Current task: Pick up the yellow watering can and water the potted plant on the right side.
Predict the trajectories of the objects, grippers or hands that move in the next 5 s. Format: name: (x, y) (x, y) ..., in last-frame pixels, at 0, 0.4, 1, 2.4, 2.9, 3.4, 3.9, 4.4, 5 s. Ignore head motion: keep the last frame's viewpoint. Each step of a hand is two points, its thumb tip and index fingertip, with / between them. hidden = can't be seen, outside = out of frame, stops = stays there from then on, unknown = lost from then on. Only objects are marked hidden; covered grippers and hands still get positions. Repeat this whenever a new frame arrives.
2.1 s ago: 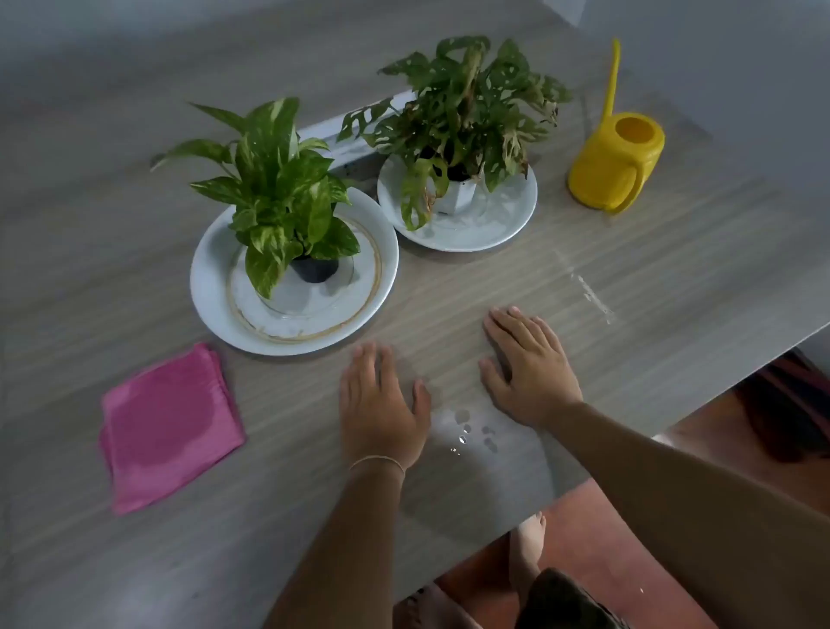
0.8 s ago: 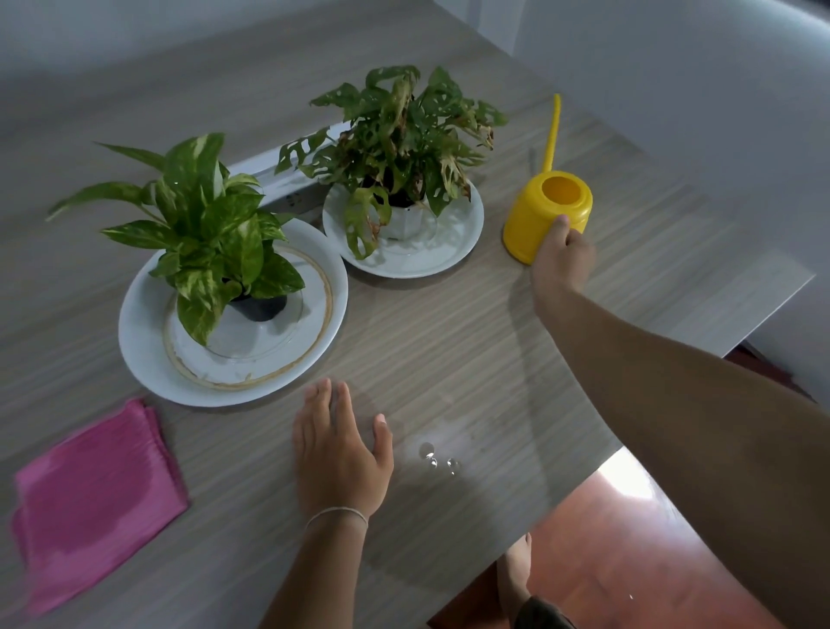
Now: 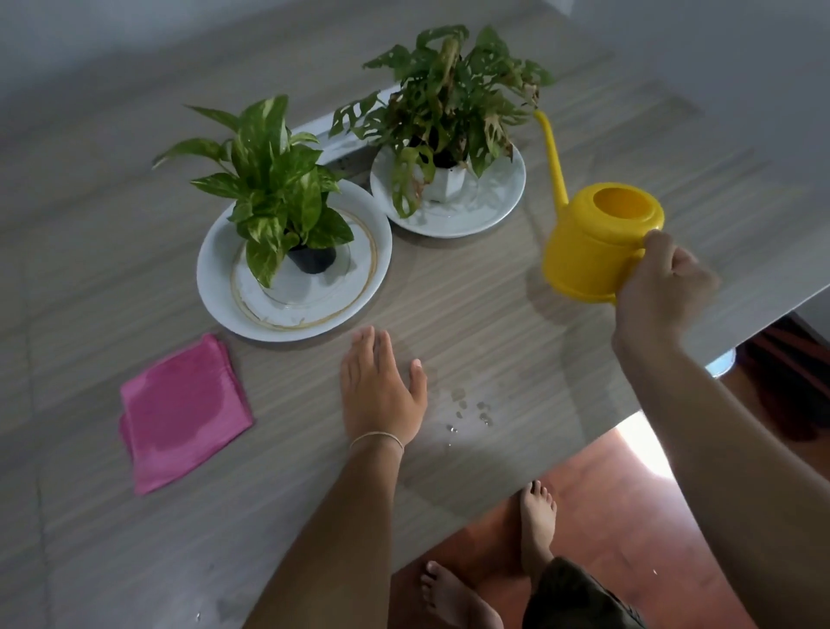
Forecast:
yellow watering can: (600, 243) (608, 232) (576, 172) (576, 143) (550, 110) (554, 121) (548, 130) (543, 127) (535, 149)
right hand: (651, 240)/(651, 283) (690, 199)/(690, 273) (663, 86)/(699, 154) (679, 28)/(691, 135) (650, 8)/(684, 89) (648, 30)/(675, 111) (642, 38)/(677, 122) (640, 35)/(673, 118) (628, 61)/(662, 142)

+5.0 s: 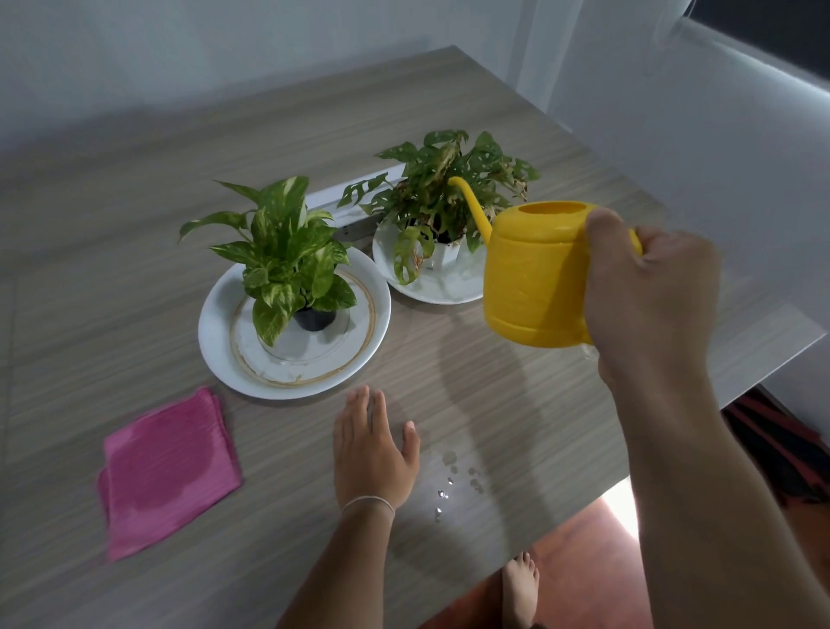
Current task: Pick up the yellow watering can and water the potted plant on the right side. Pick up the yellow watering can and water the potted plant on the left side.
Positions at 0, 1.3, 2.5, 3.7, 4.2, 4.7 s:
yellow watering can: (539, 274) (539, 320) (374, 395) (353, 342) (342, 358) (328, 369)
left hand: (405, 424)/(374, 398) (405, 426)/(384, 403) (301, 494)/(286, 463) stops
right hand: (609, 202)/(638, 271) (611, 303)/(613, 372) (426, 322)/(449, 396) (395, 235)/(444, 309) (384, 250)/(434, 319) (370, 259)/(414, 331)

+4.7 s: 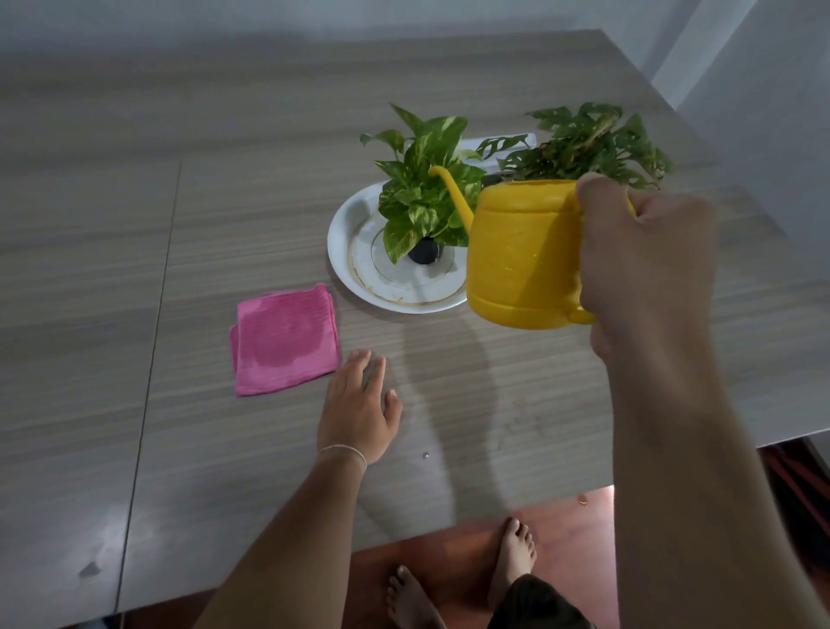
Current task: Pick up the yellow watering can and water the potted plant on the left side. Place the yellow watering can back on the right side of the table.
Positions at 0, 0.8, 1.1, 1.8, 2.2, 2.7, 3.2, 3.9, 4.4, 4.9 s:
yellow watering can: (528, 254) (532, 266) (544, 261) (559, 261) (532, 283) (541, 266) (554, 277) (546, 313) (648, 339) (695, 330)
left hand: (388, 392)/(376, 365) (388, 393)/(377, 366) (388, 394)/(377, 367) (389, 392)/(378, 365) (389, 393)/(378, 367) (388, 393)/(377, 367) (389, 393)/(378, 367) (388, 393)/(377, 367) (526, 380)/(512, 349) (546, 379)/(526, 345)
right hand: (593, 173)/(635, 228) (602, 178)/(623, 246) (608, 174)/(635, 243) (634, 172)/(640, 250) (602, 196)/(614, 274) (617, 178)/(624, 257) (630, 220)/(635, 291) (618, 317)/(613, 365) (719, 356)/(713, 394) (748, 345)/(746, 373)

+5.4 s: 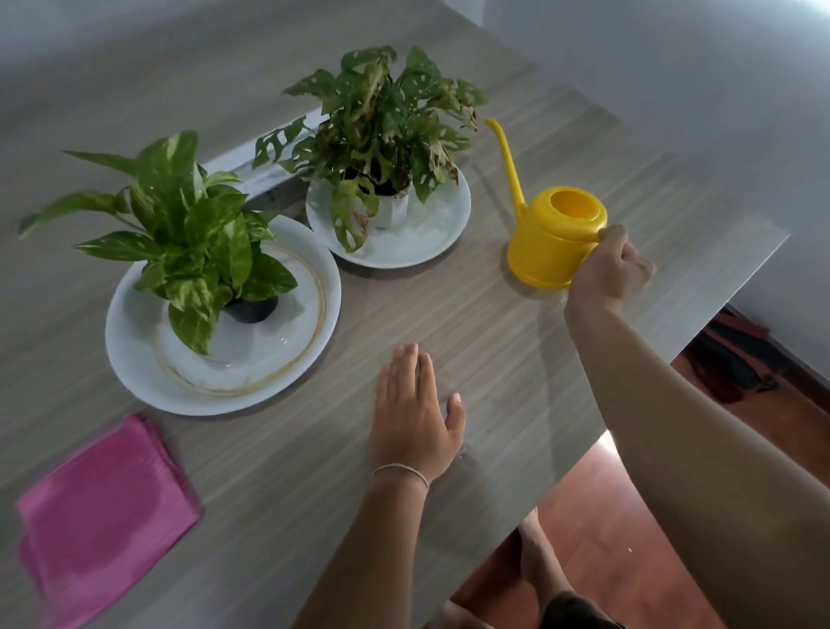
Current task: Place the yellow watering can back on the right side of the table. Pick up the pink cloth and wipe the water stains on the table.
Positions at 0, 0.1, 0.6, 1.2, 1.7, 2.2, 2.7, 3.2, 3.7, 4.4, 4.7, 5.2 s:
pink cloth: (105, 519) (105, 519) (105, 519) (105, 519) (109, 512) (271, 484) (484, 445) (493, 452) (424, 433) (404, 488) (471, 476) (497, 332)
left hand: (449, 394)/(418, 358) (449, 396)/(418, 359) (452, 391)/(427, 358) (271, 537)/(253, 502) (233, 605)/(216, 563) (290, 597)/(255, 561) (306, 581)/(261, 549) (352, 590)/(261, 551) (341, 582)/(261, 549) (290, 596)/(259, 548) (290, 594)/(259, 550) (296, 589)/(258, 547)
right hand: (604, 232)/(601, 264) (601, 235)/(601, 264) (612, 245)/(606, 256) (238, 466)/(224, 441) (153, 492)/(175, 448) (266, 468)/(283, 460) (512, 441)/(528, 422) (454, 447)/(458, 401) (384, 435)/(390, 384) (360, 505)/(363, 443) (429, 481)/(430, 423) (454, 328)/(476, 287)

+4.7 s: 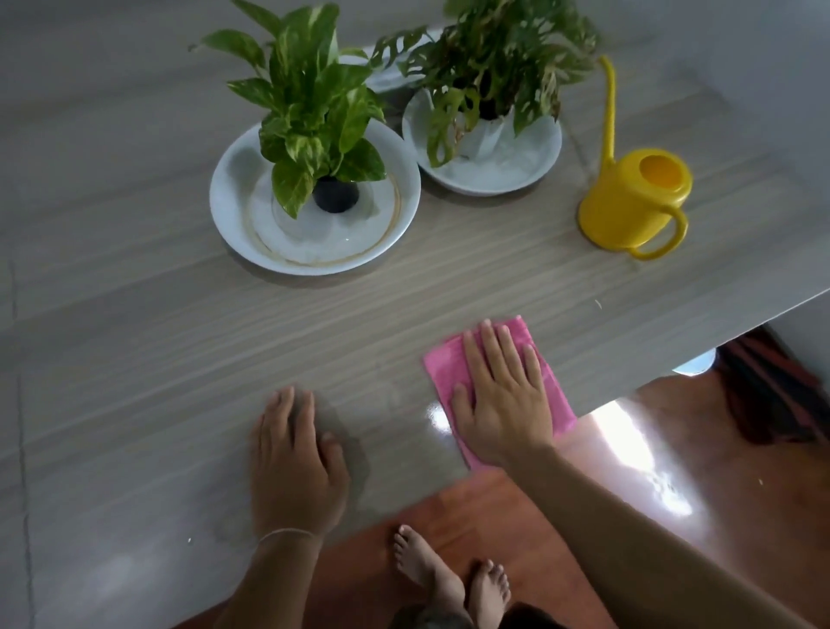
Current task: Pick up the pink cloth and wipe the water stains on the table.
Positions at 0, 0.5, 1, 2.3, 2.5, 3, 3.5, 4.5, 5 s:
pink cloth: (499, 390) (556, 273) (474, 399) (447, 444) (449, 447) (409, 327) (426, 470) (448, 247) (497, 347)
right hand: (460, 384)/(472, 337) (515, 260)/(544, 230) (427, 396)/(451, 345) (402, 439)/(427, 382) (406, 440)/(432, 383) (372, 312)/(402, 271) (382, 468)/(412, 409) (406, 232)/(429, 200) (458, 327)/(494, 289)

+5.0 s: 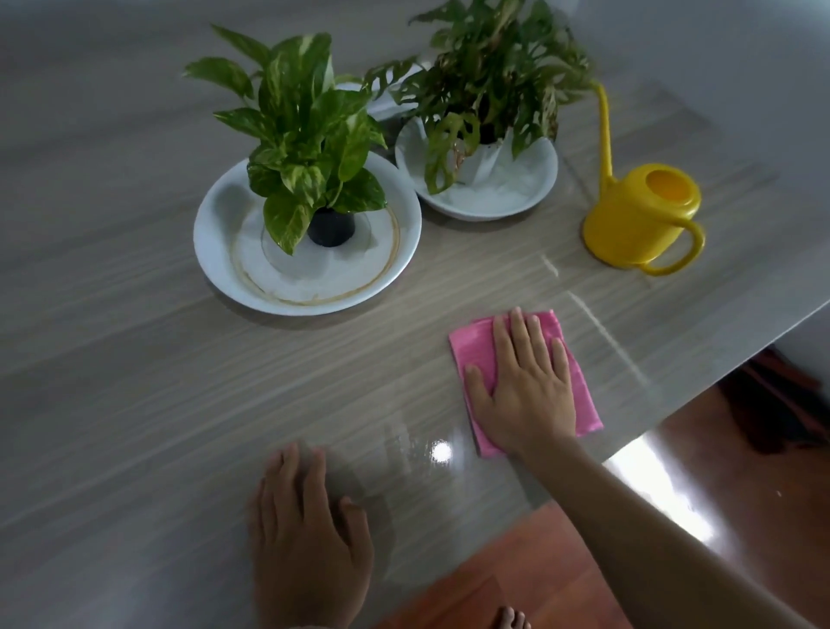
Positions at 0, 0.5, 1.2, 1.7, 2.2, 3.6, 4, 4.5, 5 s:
pink cloth: (524, 381) (544, 254) (540, 297) (566, 419) (648, 322) (450, 329) (469, 379) (583, 417) (667, 318)
right hand: (475, 360)/(508, 317) (509, 232)/(541, 213) (500, 278)/(530, 246) (515, 403)/(543, 352) (601, 300)/(632, 264) (400, 325)/(422, 277) (416, 375)/(440, 322) (532, 398)/(558, 348) (619, 290)/(655, 266)

